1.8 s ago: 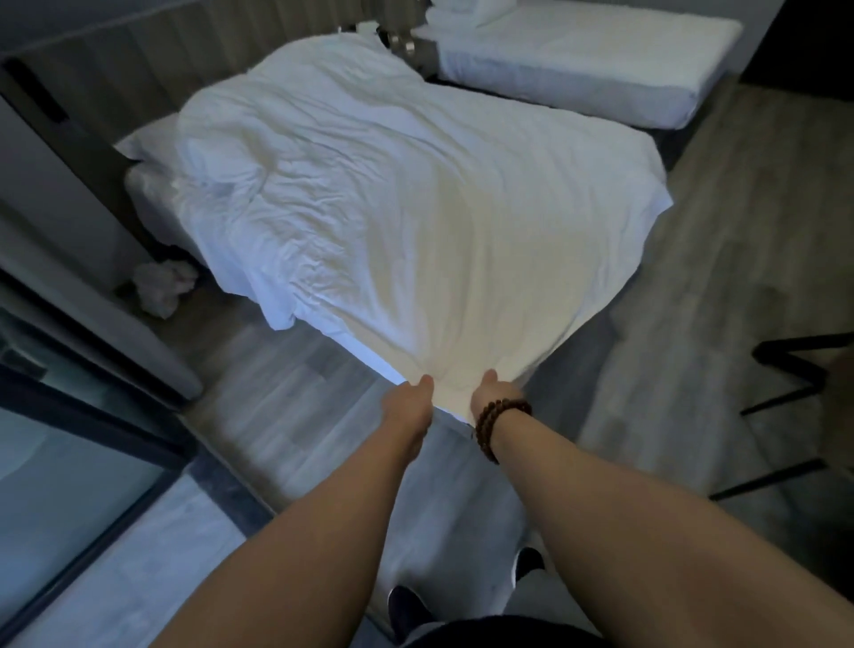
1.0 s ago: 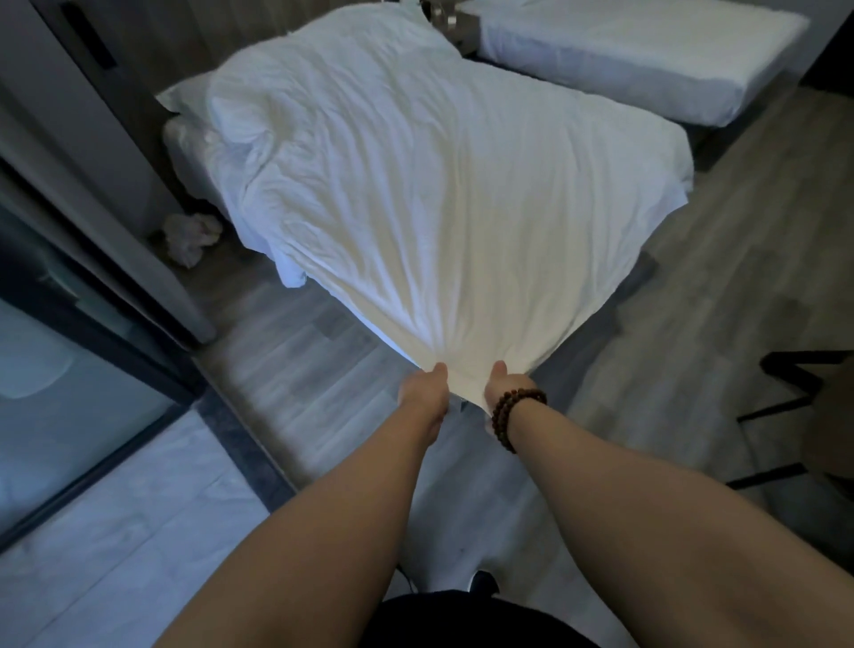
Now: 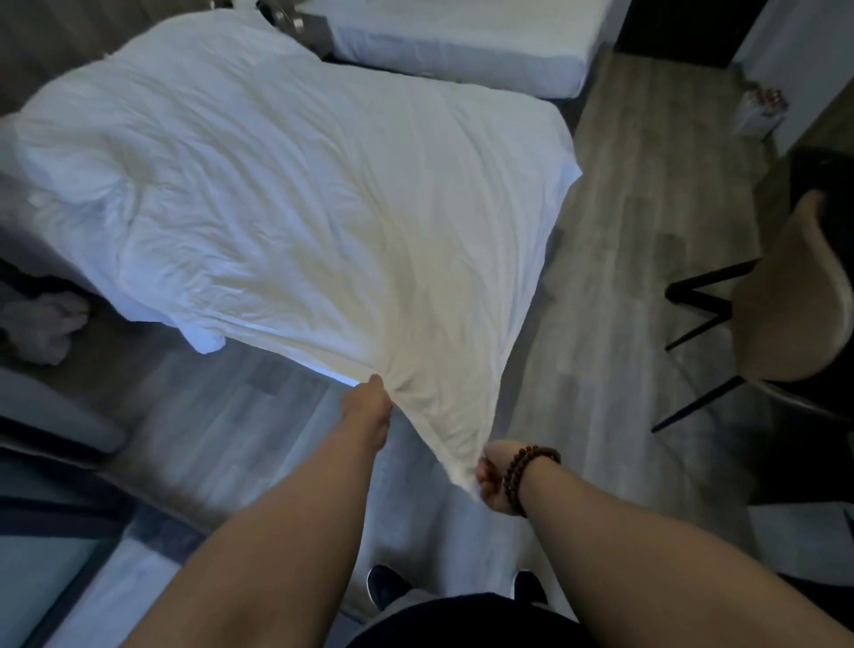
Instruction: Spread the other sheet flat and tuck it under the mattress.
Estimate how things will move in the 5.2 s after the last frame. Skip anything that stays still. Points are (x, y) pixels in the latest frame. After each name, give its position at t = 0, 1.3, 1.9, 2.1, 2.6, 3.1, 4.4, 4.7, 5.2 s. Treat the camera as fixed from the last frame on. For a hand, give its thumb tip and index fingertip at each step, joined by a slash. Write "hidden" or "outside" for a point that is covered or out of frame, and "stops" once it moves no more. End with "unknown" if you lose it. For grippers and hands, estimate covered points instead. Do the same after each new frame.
white duvet: (327, 207) (275, 177) (255, 178) (257, 173) (232, 158) (238, 167) (218, 168) (216, 173) (194, 177)
left hand: (376, 383)/(385, 398) (313, 329)/(309, 330) (264, 363)/(272, 372) (260, 352)/(260, 365) (265, 347)/(271, 354) (226, 312)/(230, 321) (166, 294)/(181, 305) (171, 284)/(184, 285) (126, 284)/(134, 290)
right hand: (486, 465)/(481, 464) (424, 372)/(419, 368) (385, 424)/(383, 425) (321, 392)/(304, 402) (284, 355)/(279, 355) (292, 368)/(291, 366) (206, 315)/(187, 319) (191, 319)/(186, 313) (175, 304)/(172, 302)

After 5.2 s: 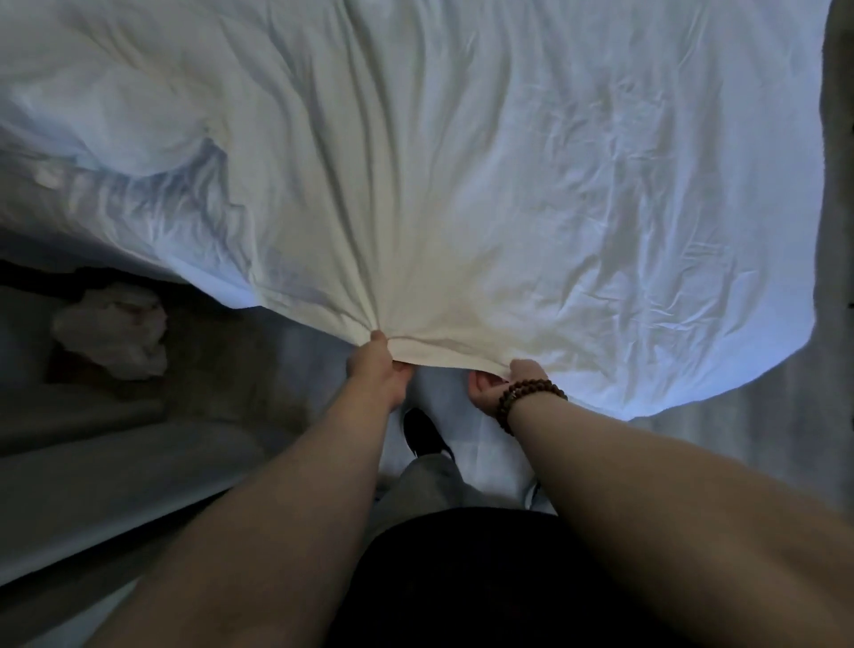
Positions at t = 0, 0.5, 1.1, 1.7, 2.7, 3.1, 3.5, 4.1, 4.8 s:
white duvet: (447, 120) (417, 114) (427, 96) (394, 57) (259, 21) (252, 12) (246, 16) (232, 25) (184, 12)
left hand: (386, 333)/(391, 334) (354, 276)/(364, 281) (327, 298)/(339, 305) (249, 253)/(252, 257) (205, 244)/(222, 250) (177, 225)/(203, 231) (144, 244)/(170, 249) (117, 245)/(139, 255) (85, 242)/(109, 259)
right hand: (500, 356)/(485, 351) (460, 345)/(449, 340) (372, 321)/(361, 323) (389, 301)/(379, 306) (260, 283)/(246, 286) (257, 273)/(238, 269) (250, 281)/(243, 271) (175, 267)/(164, 273) (178, 270)/(162, 272)

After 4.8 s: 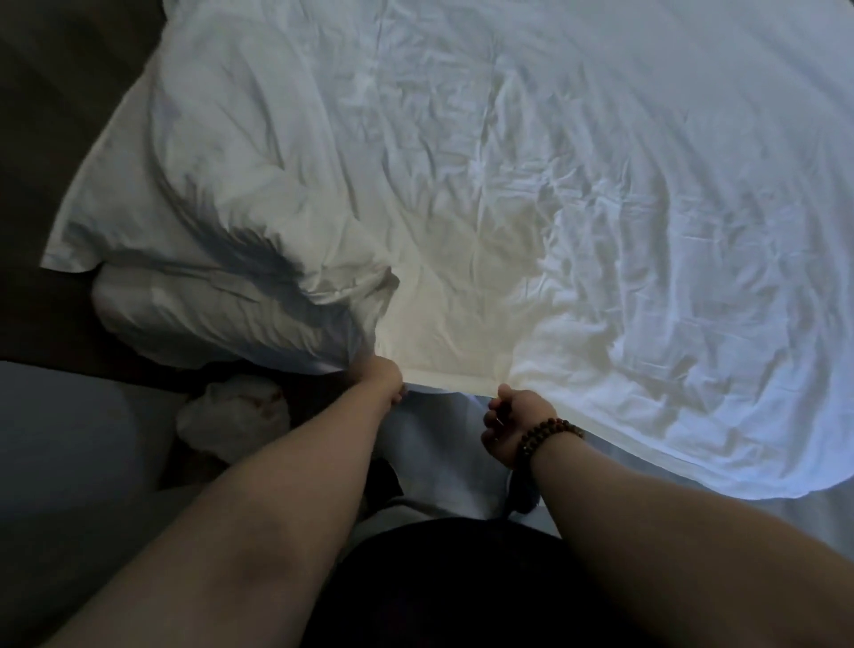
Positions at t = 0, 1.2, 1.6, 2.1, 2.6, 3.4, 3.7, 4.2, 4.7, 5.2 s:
white duvet: (534, 180) (486, 188) (457, 187) (462, 181) (417, 187) (420, 181) (391, 184) (378, 172) (368, 149) (314, 151)
left hand: (379, 367)/(390, 380) (324, 347)/(338, 357) (323, 342)/(341, 356) (299, 300)/(305, 313) (265, 336)/(289, 350) (150, 298)/(178, 303) (143, 334)/(176, 342) (130, 293)/(156, 298) (87, 268)/(120, 255) (5, 261)/(22, 265)
right hand: (496, 395)/(489, 399) (436, 382)/(427, 381) (371, 363)/(359, 368) (381, 366)/(371, 374) (328, 351)/(314, 366) (341, 360)/(334, 362) (331, 378)/(326, 370) (233, 320)/(228, 333) (232, 293)/(229, 299) (254, 313)/(248, 309)

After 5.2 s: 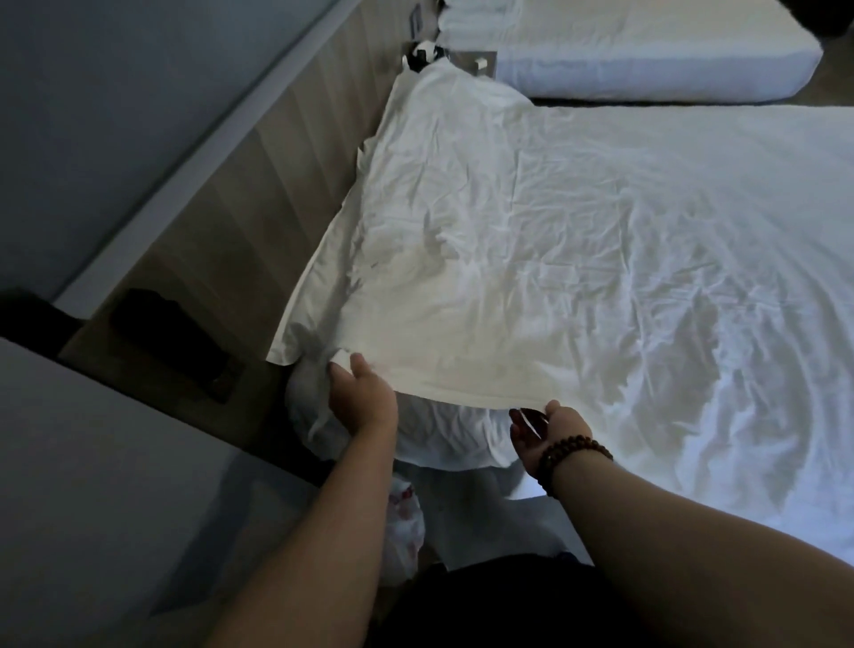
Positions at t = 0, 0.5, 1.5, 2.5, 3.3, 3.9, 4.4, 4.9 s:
white duvet: (640, 274) (585, 274) (515, 282) (546, 274) (659, 191) (647, 122) (575, 126) (615, 267)
left hand: (350, 359)/(344, 362) (353, 360)/(358, 366) (209, 411)/(222, 420) (211, 358)/(234, 374) (325, 172)/(341, 185) (371, 98)/(392, 115) (413, 72)/(420, 81) (458, 184)/(459, 192)
right hand: (541, 409)/(528, 405) (414, 384)/(403, 389) (401, 442)/(399, 452) (413, 409)/(401, 414) (564, 296)/(554, 300) (579, 184)/(586, 192) (581, 113)/(587, 121) (549, 196)/(541, 203)

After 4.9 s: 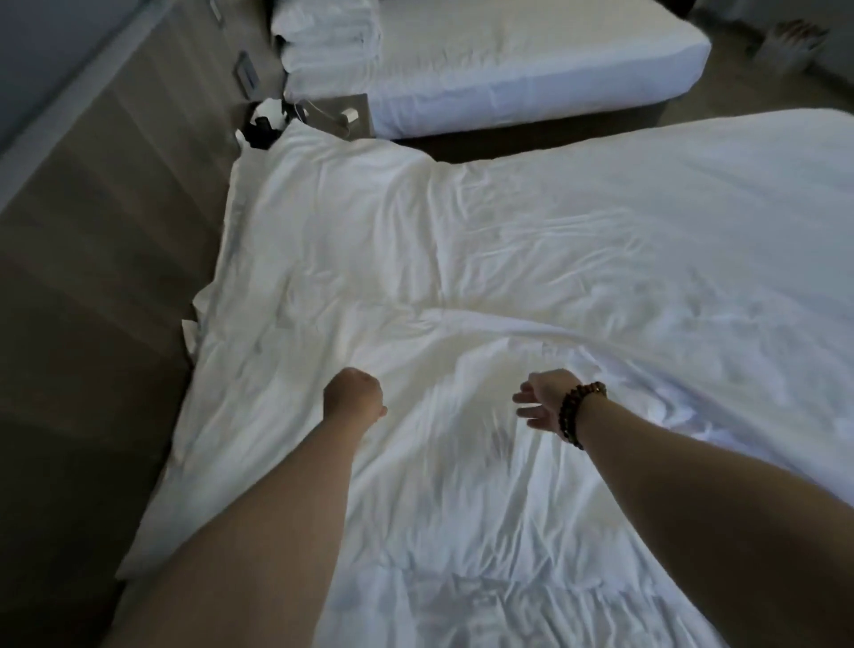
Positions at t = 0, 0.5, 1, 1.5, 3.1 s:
white duvet: (554, 314) (554, 314) (554, 314) (554, 314) outside
left hand: (368, 387)/(372, 391) (673, 567)/(665, 568) outside outside outside
right hand: (529, 382)/(516, 394) outside outside outside outside

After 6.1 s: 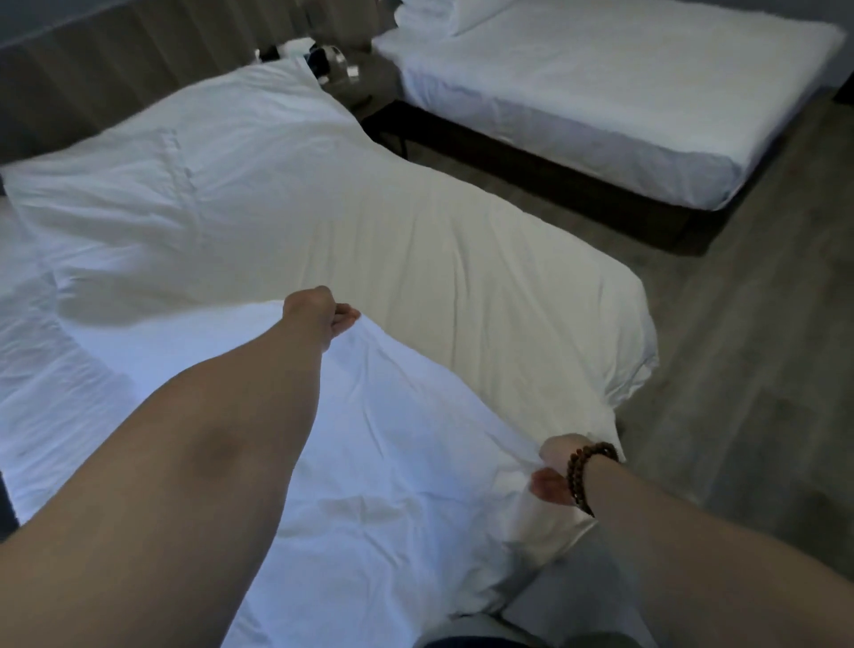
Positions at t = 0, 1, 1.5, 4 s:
white duvet: (340, 274) (402, 289) stops
left hand: (327, 303)/(338, 308) (625, 327)/(634, 327) (624, 312)/(602, 316) (479, 429)/(469, 434)
right hand: (543, 454)/(541, 457) (726, 305)/(731, 307) (663, 303)/(665, 305) unknown

